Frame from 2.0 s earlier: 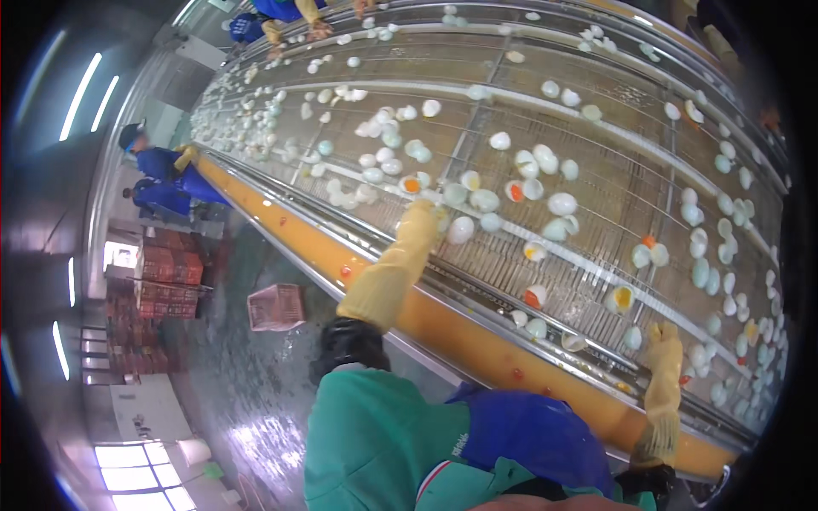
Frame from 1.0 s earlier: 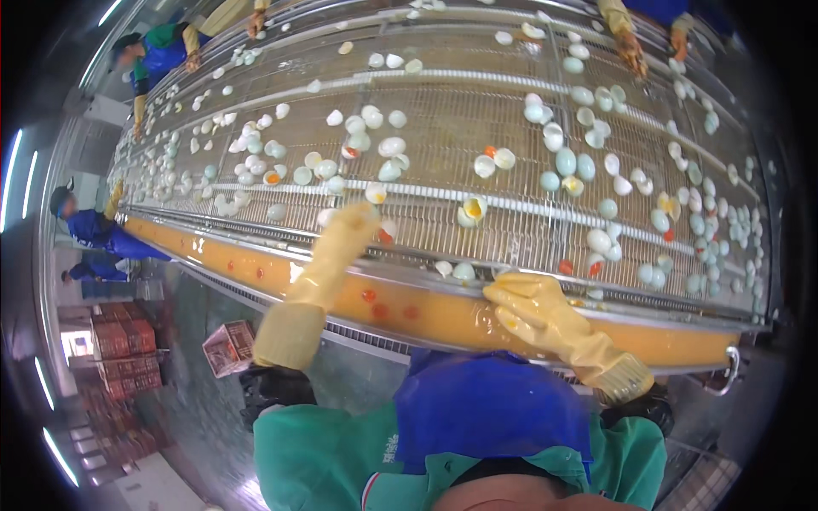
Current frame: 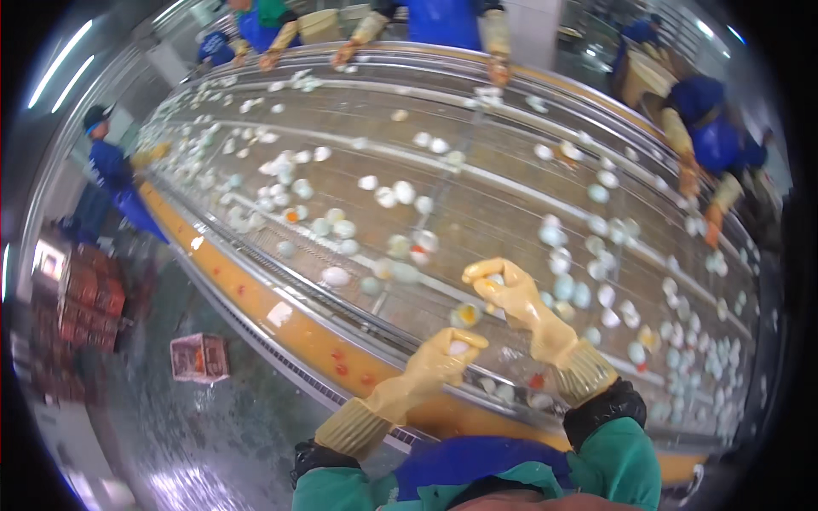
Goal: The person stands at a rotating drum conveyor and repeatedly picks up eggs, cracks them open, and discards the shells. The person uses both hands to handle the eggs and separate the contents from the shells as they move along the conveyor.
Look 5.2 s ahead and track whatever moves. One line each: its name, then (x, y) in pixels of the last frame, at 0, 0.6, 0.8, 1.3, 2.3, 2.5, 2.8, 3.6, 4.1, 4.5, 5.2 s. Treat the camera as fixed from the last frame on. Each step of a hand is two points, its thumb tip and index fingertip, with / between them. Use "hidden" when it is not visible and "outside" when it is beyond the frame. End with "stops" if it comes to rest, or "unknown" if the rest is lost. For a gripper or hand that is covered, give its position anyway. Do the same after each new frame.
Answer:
bunch of pale eggs and shells: (677, 342) (677, 342) (677, 342) (669, 338) (670, 265) (670, 265) (670, 265) (670, 265) (670, 265) (670, 265) hidden
cracked pale blue egg: hidden hidden hidden (631, 413) (631, 413) (631, 413) (631, 413) (631, 413) (658, 428) (664, 458) hidden
cracked white egg: hidden hidden hidden hidden (699, 416) (699, 416) (699, 416) (696, 431) (693, 440) (688, 461) hidden
left hand: (476, 355)/(477, 344) (539, 442)/(542, 434) (580, 385)/(581, 373) (607, 344)/(623, 317) (616, 283)/(604, 262) (579, 291)/(571, 274) (616, 284)/(613, 273) (633, 389)/(647, 372) (672, 423)/(671, 418) (686, 451)/(681, 452) (703, 402)/(706, 386)
right hand: (476, 283)/(471, 271) (565, 457)/(558, 440) (637, 412)/(629, 395) (666, 358)/(692, 340) (617, 357)/(611, 357) (622, 354)/(614, 354) (674, 430)/(668, 433) (686, 415)/(689, 405) (697, 441)/(690, 431) (685, 463)/(692, 447) (732, 410)/(735, 406)

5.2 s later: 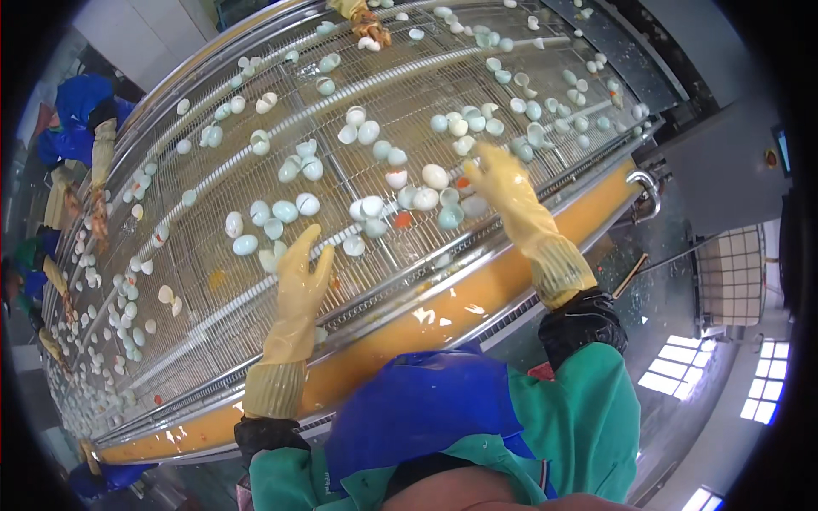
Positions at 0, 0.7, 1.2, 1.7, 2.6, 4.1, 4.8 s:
orange egg yolk: (461, 183) (473, 258) hidden hidden hidden hidden hidden
left hand: (327, 249)/(315, 228) (387, 230)/(385, 213) (369, 215)/(365, 210) (403, 259)/(396, 252) (393, 153)/(372, 151) (542, 149)/(519, 143) (556, 184)/(542, 178)
right hand: (471, 165)/(481, 150) (477, 262)/(457, 251) (450, 167)/(449, 145) (389, 186)/(384, 184) (556, 187)/(543, 170) (596, 133)/(582, 131) (625, 117)/(619, 112)

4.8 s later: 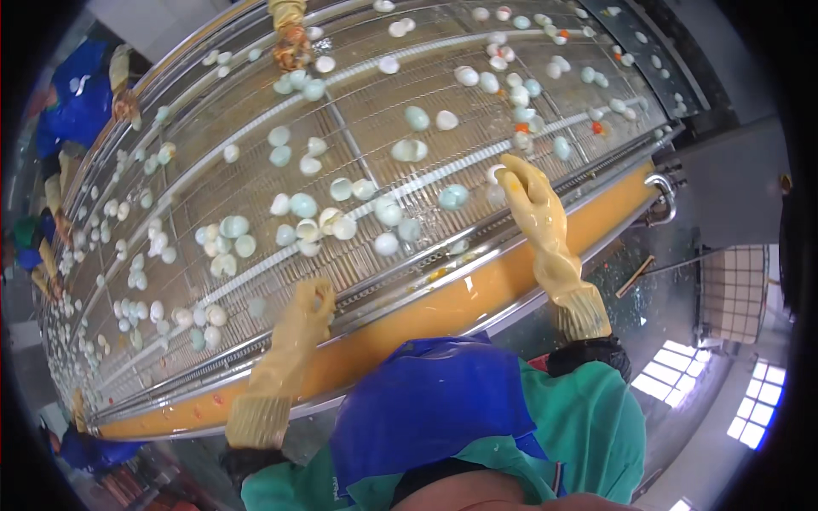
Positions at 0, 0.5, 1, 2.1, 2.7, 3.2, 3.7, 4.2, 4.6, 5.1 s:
yellow-stained shell with yolk: (598, 128) (598, 128) (598, 128) hidden (593, 206) hidden hidden hidden hidden hidden
white eggshell with yolk: hidden (504, 52) (504, 52) (504, 52) (504, 52) (504, 50) (554, 90) (598, 136) (644, 162) hidden
broken white egg: hidden hidden hidden hidden hidden hidden hidden (588, 150) (617, 166) hidden
left hand: (333, 303)/(329, 286) (394, 254)/(392, 228) (434, 223)/(427, 201) (527, 163)/(528, 167) (577, 215)/(580, 203) (502, 99)/(484, 95) (528, 88)/(530, 90) (606, 155)/(588, 135) (634, 165)/(620, 166) (594, 87)/(582, 77)
right hand: (511, 178)/(510, 162) (482, 182)/(480, 168) (513, 124)/(507, 124) (579, 130)/(579, 130) (600, 205)/(592, 197) (511, 64)/(500, 63) (494, 58)/(488, 53) (593, 142)/(581, 133) (638, 167)/(625, 157) (600, 80)/(594, 66)

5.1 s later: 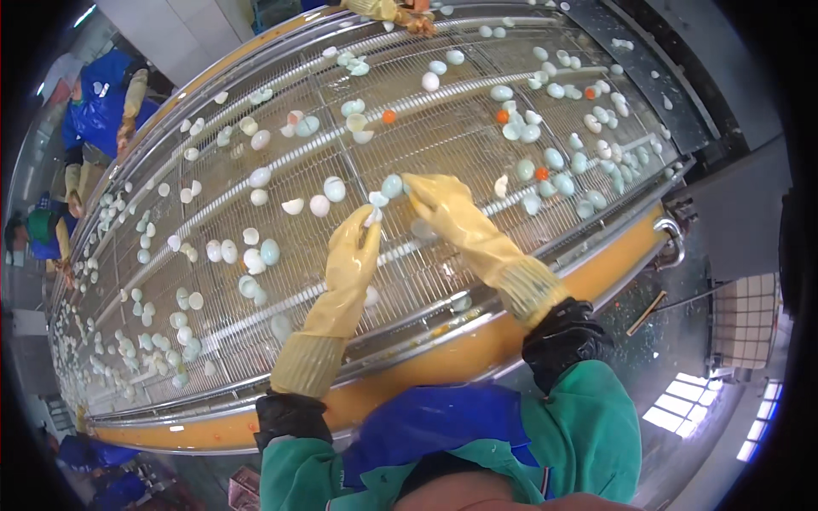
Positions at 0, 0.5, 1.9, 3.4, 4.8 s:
left hand: (378, 227)/(369, 210) (379, 231)/(383, 221) (466, 262)/(465, 256) (618, 272)/(615, 266) (649, 208)/(640, 205)
right hand: (411, 202)/(405, 179) (400, 171)/(393, 162) (528, 185)/(524, 188) (626, 245)/(619, 240) (635, 224)/(627, 218)

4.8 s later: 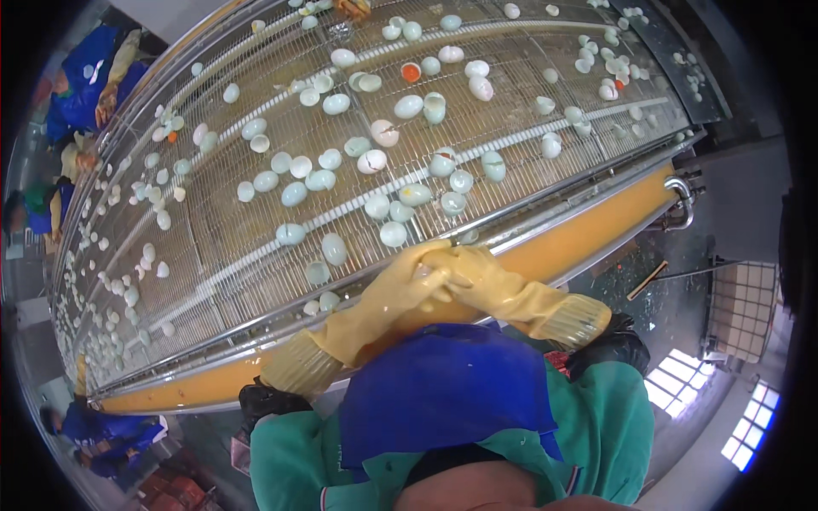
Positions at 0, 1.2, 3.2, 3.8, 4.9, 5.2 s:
left hand: (443, 267)/(446, 250) (418, 180)/(405, 171) (455, 130)/(442, 130) (606, 206)/(601, 208) (361, 93)/(340, 96) (326, 125)/(318, 133)
right hand: (435, 278)/(426, 266) (528, 123)/(529, 104) (586, 149)/(573, 116) (610, 222)/(593, 205) (584, 92)/(579, 91) (599, 89)/(591, 79)

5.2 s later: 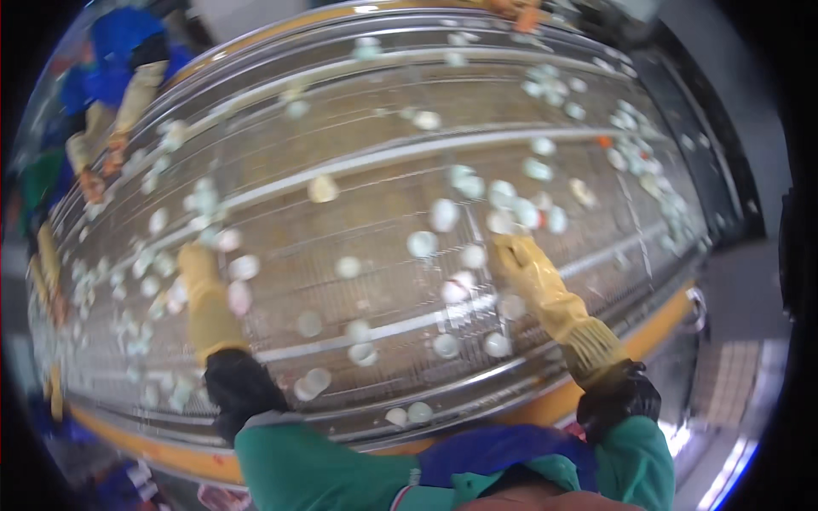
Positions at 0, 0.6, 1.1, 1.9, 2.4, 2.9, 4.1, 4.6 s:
cracked pinkish white egg: (458, 286) (458, 286) (458, 286) (517, 218) (623, 333) (644, 321) hidden hidden
left hand: (207, 248)/(202, 252) (482, 422)/(496, 410) (525, 335)/(508, 307) (515, 197)/(513, 197) (631, 327)/(630, 325) (644, 308)/(643, 306) (680, 300)/(682, 283) (686, 302)/(682, 291)
right hand: (503, 260)/(496, 243) (540, 410)/(534, 392) (567, 294)/(556, 276) (625, 309)/(607, 300) (649, 358)/(645, 334) (646, 354)/(643, 340) (679, 315)/(676, 308) (690, 320)/(684, 306)

